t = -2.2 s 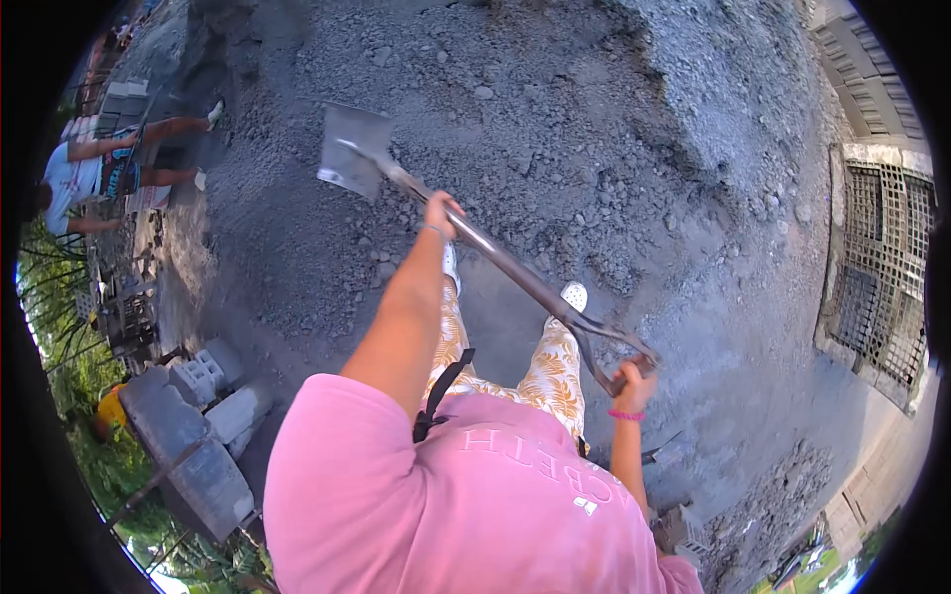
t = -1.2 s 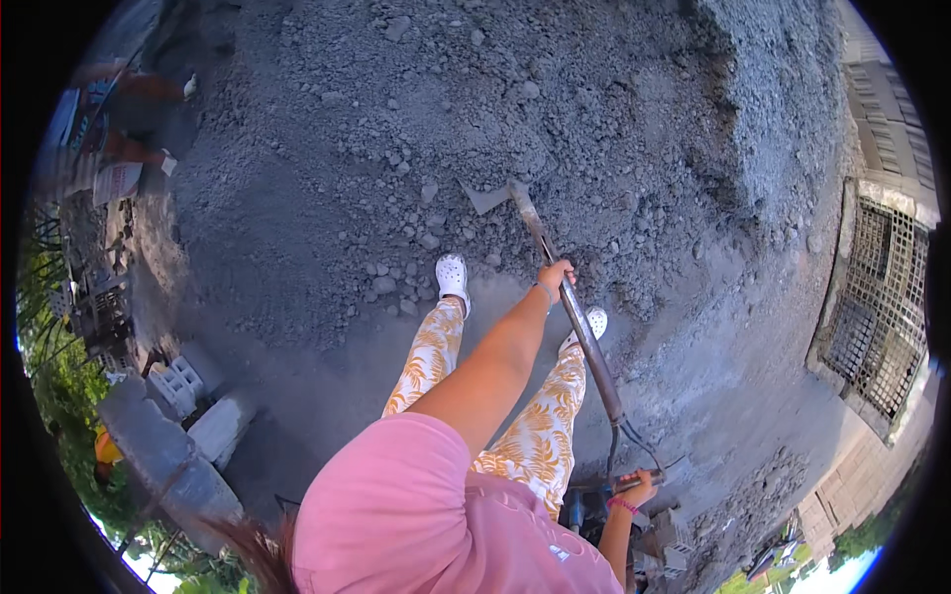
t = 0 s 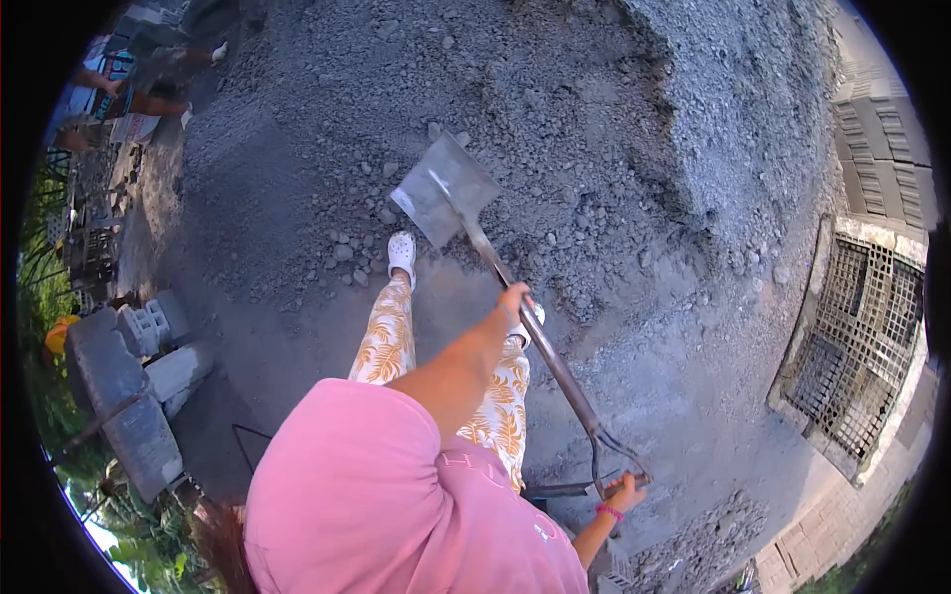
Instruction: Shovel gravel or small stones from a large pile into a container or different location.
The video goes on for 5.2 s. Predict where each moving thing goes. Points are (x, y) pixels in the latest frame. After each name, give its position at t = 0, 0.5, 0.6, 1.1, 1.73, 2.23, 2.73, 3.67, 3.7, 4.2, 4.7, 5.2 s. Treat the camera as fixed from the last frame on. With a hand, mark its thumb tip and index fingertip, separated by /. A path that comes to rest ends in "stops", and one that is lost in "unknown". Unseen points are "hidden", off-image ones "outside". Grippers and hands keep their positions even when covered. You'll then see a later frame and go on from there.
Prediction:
metal shovel with D-handle: (523, 309) (586, 291) (572, 242) (482, 202) (310, 185) (577, 377) (476, 268) (306, 203) (327, 208) (614, 405) (557, 329) (455, 230)
left hand: (524, 284)/(524, 289) (594, 275)/(591, 277) (574, 202)/(571, 205) (492, 176)/(490, 179) (292, 131)/(291, 136) (591, 373)/(588, 375) (478, 244)/(476, 247) (262, 138)/(261, 140) (284, 139)/(282, 142) (621, 390)/(618, 392) (564, 306)/(560, 307) (453, 187)/(452, 189)
right hand: (629, 472)/(633, 475) (645, 480)/(642, 486) (632, 415)/(636, 419) (562, 401)/(573, 402) (426, 315)/(434, 310) (656, 559)/(655, 561) (574, 418)/(582, 418) (416, 315)/(424, 315) (439, 322)/(449, 322) (672, 570)/(676, 570) (627, 498)/(630, 502) (530, 392)/(537, 392)

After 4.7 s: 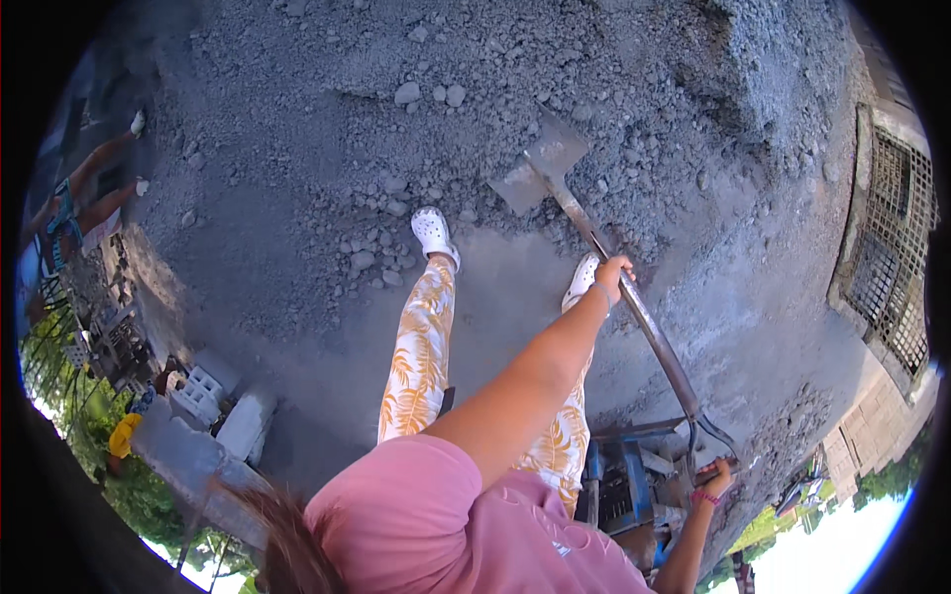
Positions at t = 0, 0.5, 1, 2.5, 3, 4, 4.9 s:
metal shovel with D-handle: (627, 290) (483, 224) (298, 294) (602, 212) (241, 292) (587, 281) (379, 271)
left hand: (628, 261)/(624, 262) (458, 159)/(457, 163) (226, 224)/(231, 220) (578, 160)/(578, 165) (190, 236)/(193, 240) (584, 253)/(582, 257) (300, 193)/(303, 199)
right hand: (720, 457)/(722, 460) (622, 398)/(629, 395) (487, 412)/(502, 409) (758, 388)/(761, 388) (404, 392)/(411, 389) (700, 450)/(703, 450) (558, 380)/(566, 374)

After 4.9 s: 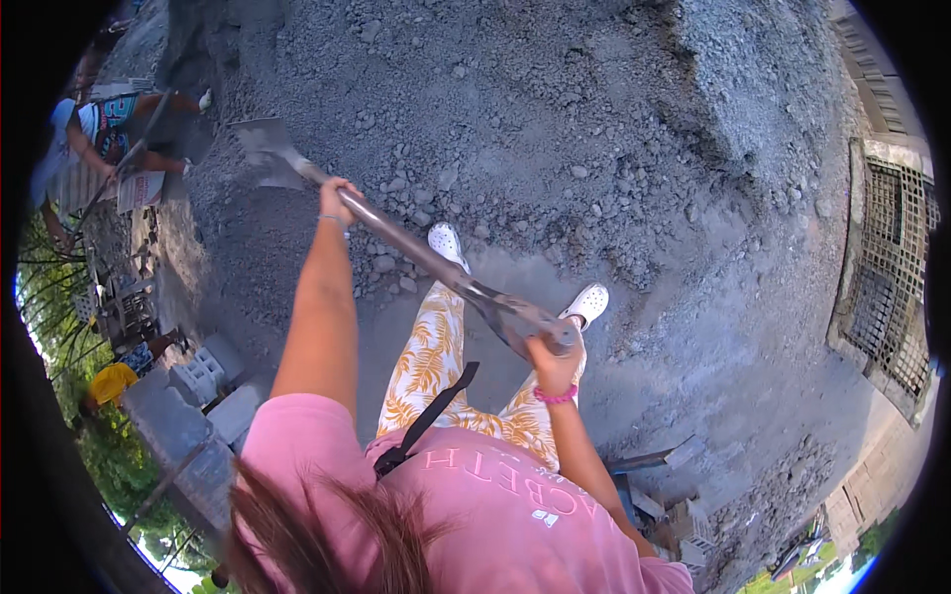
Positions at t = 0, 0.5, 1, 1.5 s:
metal shovel with D-handle: (395, 236) (669, 342) (590, 183) (463, 176)
left hand: (342, 178)/(343, 184) (688, 351)/(687, 355) (596, 146)/(593, 148) (446, 121)/(444, 125)
right hand: (535, 339)/(543, 334) (687, 547)/(683, 547) (625, 398)/(632, 397) (557, 370)/(566, 378)

